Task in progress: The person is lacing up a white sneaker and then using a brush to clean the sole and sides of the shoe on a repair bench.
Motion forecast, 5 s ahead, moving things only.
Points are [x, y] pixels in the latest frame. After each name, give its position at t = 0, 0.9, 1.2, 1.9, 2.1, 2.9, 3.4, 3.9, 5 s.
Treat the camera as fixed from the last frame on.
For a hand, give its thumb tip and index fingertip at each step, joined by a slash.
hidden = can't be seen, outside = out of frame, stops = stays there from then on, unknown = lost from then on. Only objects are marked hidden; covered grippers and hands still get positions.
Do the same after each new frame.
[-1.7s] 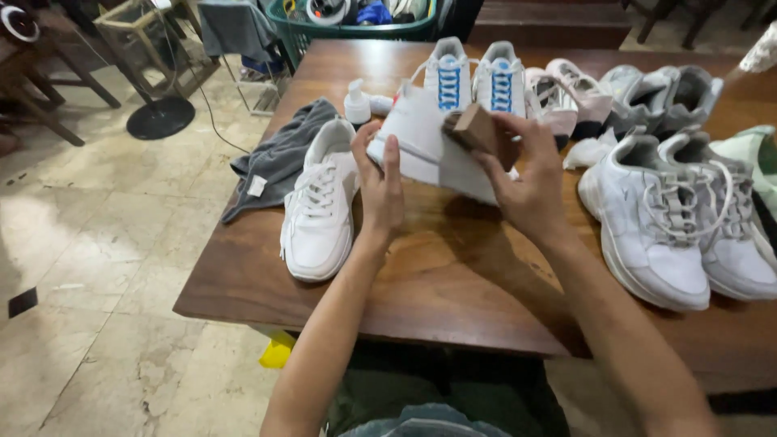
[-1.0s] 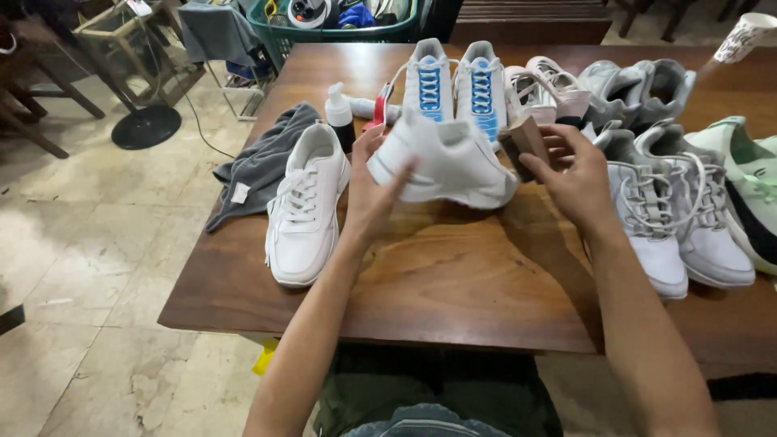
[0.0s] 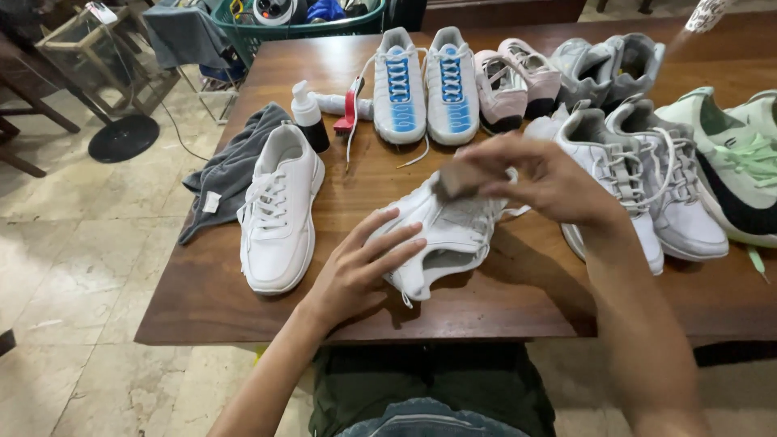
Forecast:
plain white sneaker: [439, 233] [447, 232] [449, 229] [432, 211] [415, 210] [397, 185] [399, 184] [407, 181] [406, 175]
wooden shoe brush: [464, 178] [454, 160] [478, 158] [484, 163] [495, 139] [451, 146] [405, 208] [377, 248] [391, 244]
left hand: [399, 268]/[424, 243] [420, 284]/[435, 262] [424, 289]/[431, 256] [399, 265]/[398, 210] [399, 248]/[363, 191] [358, 179]/[339, 181] [355, 175]/[341, 185] stops
right hand: [473, 196]/[455, 156] [474, 170]/[449, 146] [494, 169]/[477, 133] [487, 179]/[477, 138] [486, 160]/[488, 116] [460, 160]/[454, 130] [416, 217]/[405, 192] [376, 276]/[368, 240] [391, 241]/[381, 219]

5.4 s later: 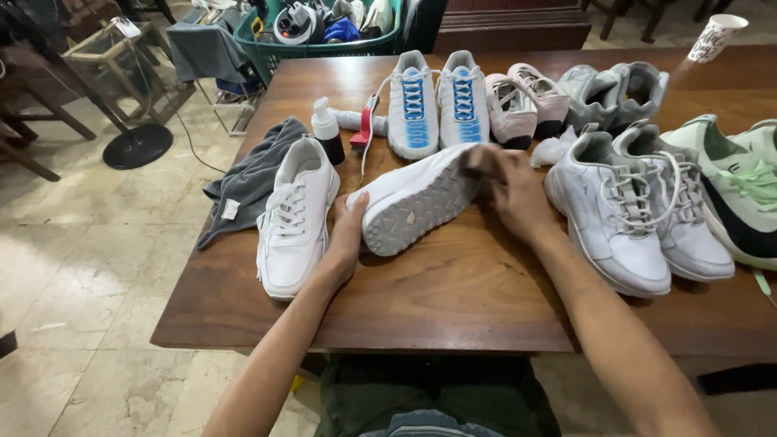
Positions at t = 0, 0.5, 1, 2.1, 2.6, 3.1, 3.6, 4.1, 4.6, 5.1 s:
plain white sneaker: [415, 198] [413, 194] [412, 201] [433, 212] [441, 212] [445, 235] [447, 240] [446, 238] [432, 206] [405, 176]
wooden shoe brush: [481, 164] [430, 205] [468, 178] [431, 212] [505, 164] [505, 188] [497, 184] [495, 198] [503, 144] [430, 147]
left hand: [361, 189]/[354, 196] [367, 188]/[358, 189] [377, 195]/[354, 185] [392, 211]/[358, 166] [389, 206]/[357, 163] [392, 218]/[381, 180] [388, 225]/[395, 218] [417, 275]/[371, 170] [421, 229]/[344, 155] [432, 196]/[374, 149]
right hand: [495, 181]/[487, 146] [434, 218]/[425, 185] [458, 191]/[471, 157] [435, 232]/[436, 198] [500, 173]/[508, 144] [500, 195]/[502, 174] [494, 185]/[491, 162] [488, 199]/[490, 185] [504, 156]/[530, 124] [430, 174]/[442, 140]

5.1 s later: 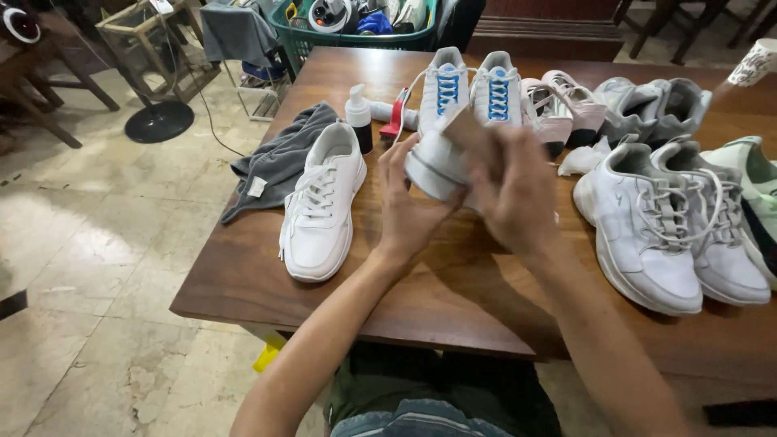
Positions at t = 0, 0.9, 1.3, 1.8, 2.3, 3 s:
plain white sneaker: [442, 168] [487, 201] [485, 196] [490, 186] [488, 188] [477, 191]
wooden shoe brush: [474, 140] [530, 159] [522, 152] [478, 118] [505, 141] [541, 172]
left hand: [467, 190]/[414, 137] [445, 201]/[446, 149] [448, 201]/[444, 151] [460, 202]/[429, 146] [456, 204]/[429, 141] [446, 218]/[413, 160]
right hand: [470, 166]/[487, 133] [525, 167]/[539, 137] [515, 161]/[528, 132] [470, 127]/[466, 95] [497, 143]/[497, 118] [532, 178]/[547, 164]

